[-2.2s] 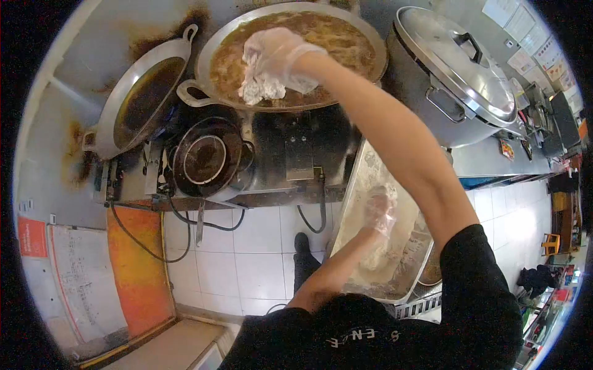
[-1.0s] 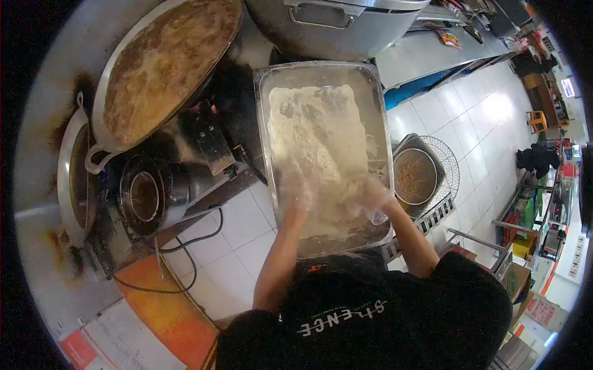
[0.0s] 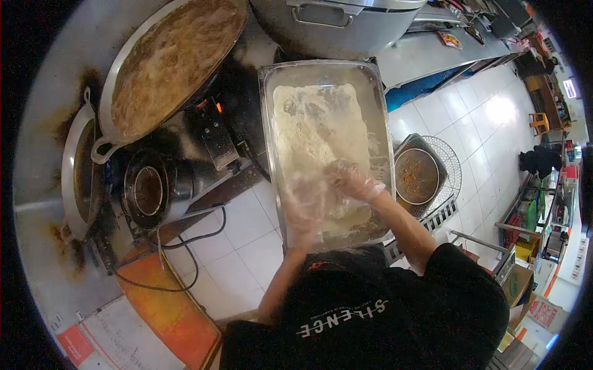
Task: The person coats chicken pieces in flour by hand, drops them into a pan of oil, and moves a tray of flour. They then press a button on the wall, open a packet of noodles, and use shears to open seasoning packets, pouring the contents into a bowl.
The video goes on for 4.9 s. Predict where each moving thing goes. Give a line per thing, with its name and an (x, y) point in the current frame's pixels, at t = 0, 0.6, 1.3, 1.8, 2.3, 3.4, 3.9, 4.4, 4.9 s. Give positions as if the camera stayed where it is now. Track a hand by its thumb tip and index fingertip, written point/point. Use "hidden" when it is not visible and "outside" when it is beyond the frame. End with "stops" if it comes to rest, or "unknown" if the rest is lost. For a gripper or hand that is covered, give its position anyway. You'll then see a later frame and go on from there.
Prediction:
metal tray of flour: (327, 154) (333, 154) (323, 160) (326, 155) (314, 161) (321, 162) stops
floured chicken piece: (326, 185) (360, 140) (157, 28) (145, 46) hidden hidden hidden hidden hidden
floured chicken piece: hidden hidden hidden hidden hidden (300, 151) (317, 162) (325, 165) (310, 151)
left hand: (319, 184)/(301, 177) (284, 212)/(282, 217) (289, 232)/(293, 241) (294, 235)/(298, 232) (285, 229)/(290, 239) (289, 232)/(293, 245) (287, 231)/(290, 245) (287, 233)/(292, 244) (286, 232)/(293, 241)
right hand: (331, 182)/(325, 170) (372, 130)/(367, 118) (154, 8)/(131, 11) (137, 40)/(134, 35) (299, 124)/(302, 103) (308, 163)/(301, 146) (328, 175)/(316, 165) (331, 161)/(319, 152) (319, 129)/(320, 123)

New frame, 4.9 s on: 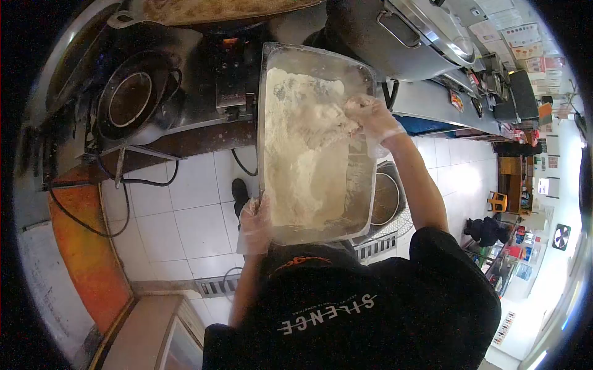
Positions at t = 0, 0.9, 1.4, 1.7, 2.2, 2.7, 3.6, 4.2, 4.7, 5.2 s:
metal tray of flour: (317, 144) (322, 142) (315, 131) (315, 134) (320, 138) (324, 144) (330, 146) stops
floured chicken piece: (328, 126) (373, 78) outside outside hidden hidden hidden hidden hidden hidden
floured chicken piece: hidden hidden hidden hidden hidden hidden (329, 152) (340, 159) (340, 146) (367, 127)
left hand: (266, 197)/(268, 209) (271, 200)/(270, 204) (271, 199)/(271, 203) (273, 208)/(277, 206) (271, 200)/(269, 209) (274, 196)/(276, 208) (281, 197)/(282, 211) (275, 197)/(274, 210) (281, 195)/(282, 209) (273, 194)/(275, 205)
right hand: (349, 110)/(348, 107) (390, 65)/(393, 54) unknown

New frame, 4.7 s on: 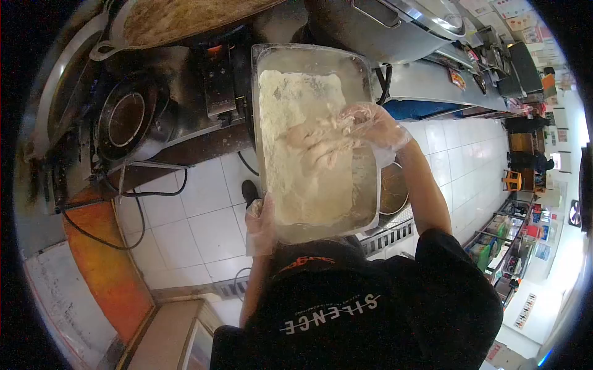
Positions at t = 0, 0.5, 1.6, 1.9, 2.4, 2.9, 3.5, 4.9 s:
metal tray of flour: (316, 143) (316, 140) (318, 134) (323, 135) (318, 140) (339, 241) outside outside
floured chicken piece: (322, 141) (349, 118) outside outside hidden hidden hidden hidden
left hand: (269, 196)/(272, 209) (264, 195)/(268, 206) (274, 204)/(273, 203) (271, 204)/(273, 203) (267, 196)/(263, 200) (268, 265)/(264, 265) (381, 367)/(373, 360) outside
right hand: (349, 133)/(342, 122) (363, 108)/(358, 93) outside outside (373, 180)/(379, 179) (372, 280)/(371, 281) outside outside

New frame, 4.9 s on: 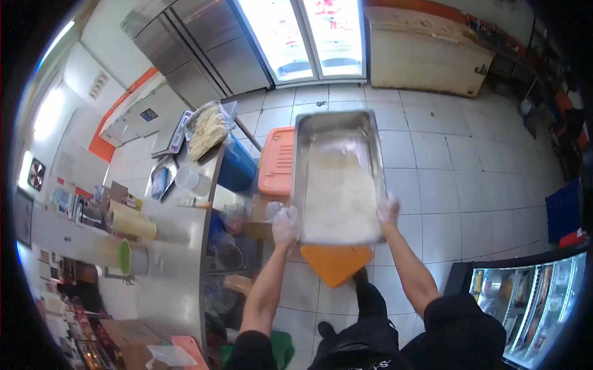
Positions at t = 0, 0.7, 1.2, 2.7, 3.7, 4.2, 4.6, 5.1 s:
metal tray of flour: (338, 179) (328, 150) (328, 150) (328, 150) hidden hidden hidden hidden
left hand: (292, 209)/(290, 217) (314, 170)/(319, 170) (307, 149)/(312, 147) (321, 351)/(320, 352) outside outside unknown
right hand: (379, 197)/(382, 197) (344, 166)/(345, 151) (336, 169)/(332, 164) (339, 183)/(335, 183) outside outside outside unknown

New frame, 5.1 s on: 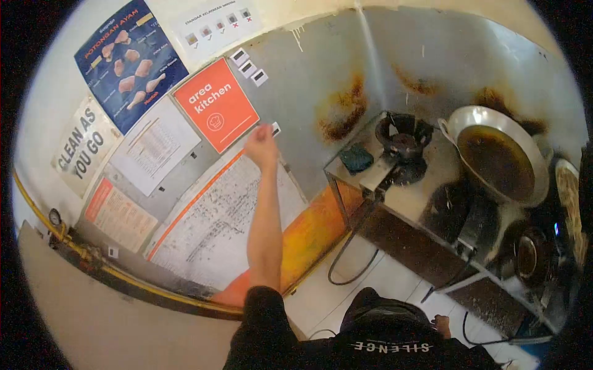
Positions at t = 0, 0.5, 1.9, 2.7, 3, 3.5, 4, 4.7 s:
left hand: (270, 128)/(265, 128) (249, 73)/(247, 81) (485, 364)/(487, 360) (528, 298)/(531, 290) (512, 344)/(514, 337) unknown
right hand: (436, 315)/(435, 317) (424, 295)/(422, 298) outside outside unknown

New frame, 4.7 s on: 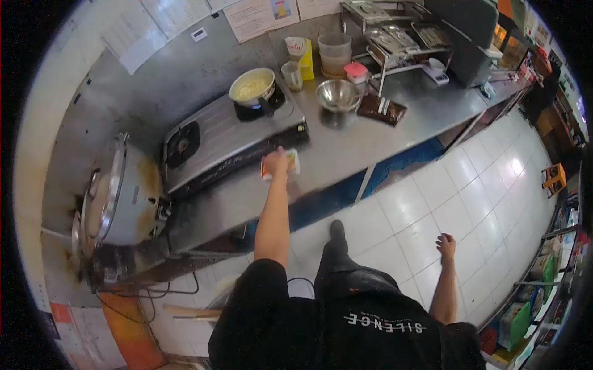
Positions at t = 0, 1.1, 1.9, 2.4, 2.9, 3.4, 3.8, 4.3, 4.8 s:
colorful instant noodle packet: (281, 164) (296, 175) (301, 173) (270, 172) stops
silver seasoning sachet: hidden hidden hidden (330, 142) (351, 129) stops
clear sachet of dark sauce: hidden hidden hidden (327, 144) (322, 150) (329, 153) (312, 165) (309, 154) (319, 168)
steel mixing bowl: (337, 100) (337, 100) (337, 100) (337, 100) (337, 100) (337, 100) (338, 102) (329, 128) (329, 128)
metal fork: (343, 98) (343, 98) (343, 98) (343, 98) (343, 98) (343, 98) (347, 99) (340, 135) (339, 127)
left hand: (280, 148)/(281, 156) (288, 173)/(283, 171) (291, 160)/(299, 158) (269, 159)/(261, 161) (317, 152)/(317, 149) (315, 149)/(320, 150) (300, 162)/(304, 164) (298, 152)/(301, 155) (309, 155)/(313, 162)
right hand: (441, 238)/(439, 237) (307, 159)/(308, 155) (314, 159)/(312, 153) (328, 139)/(333, 134) (343, 136)/(352, 133) (340, 124)/(341, 130) (351, 114)/(351, 116) (350, 140)/(362, 141) (352, 130)/(366, 127)

